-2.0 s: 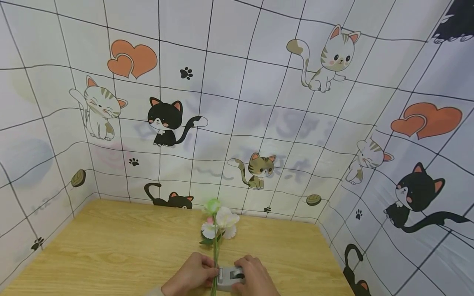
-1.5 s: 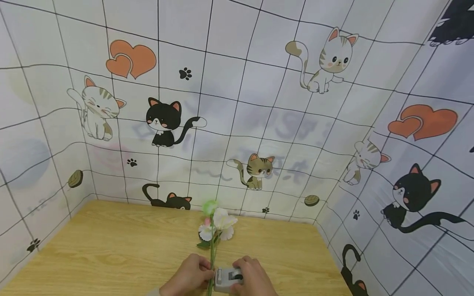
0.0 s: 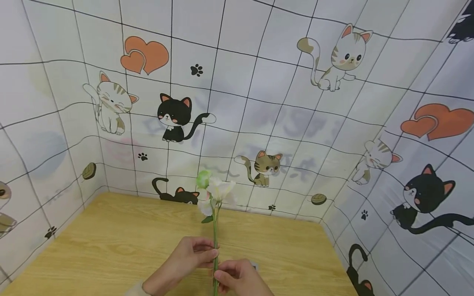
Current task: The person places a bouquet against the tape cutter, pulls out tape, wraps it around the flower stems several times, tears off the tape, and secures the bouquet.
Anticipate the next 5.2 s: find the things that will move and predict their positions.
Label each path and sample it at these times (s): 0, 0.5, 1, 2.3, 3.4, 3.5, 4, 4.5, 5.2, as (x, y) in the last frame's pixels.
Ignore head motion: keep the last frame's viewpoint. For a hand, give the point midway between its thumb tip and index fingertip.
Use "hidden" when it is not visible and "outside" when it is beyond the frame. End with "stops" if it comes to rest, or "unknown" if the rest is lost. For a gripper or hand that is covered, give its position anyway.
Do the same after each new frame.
right hand: (216, 275) (213, 279) (211, 283) (209, 288) stops

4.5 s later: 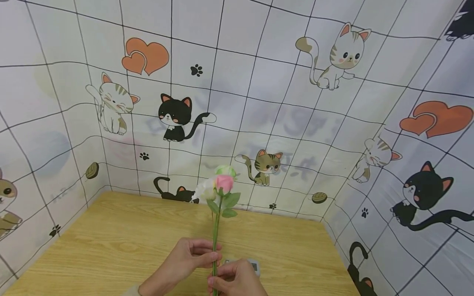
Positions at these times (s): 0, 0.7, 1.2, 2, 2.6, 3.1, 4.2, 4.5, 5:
bouquet of artificial flowers: (217, 215) (213, 215) (216, 215) (211, 216) (211, 216) (210, 218) (237, 219) (249, 219) (266, 222)
left hand: (222, 251) (222, 254) (223, 252) (222, 258) (222, 257) (221, 258) (201, 248) (191, 246) (178, 241)
right hand: (210, 282) (211, 284) (213, 284) (214, 283) (214, 283) (215, 284) (244, 274) (256, 272) (272, 272)

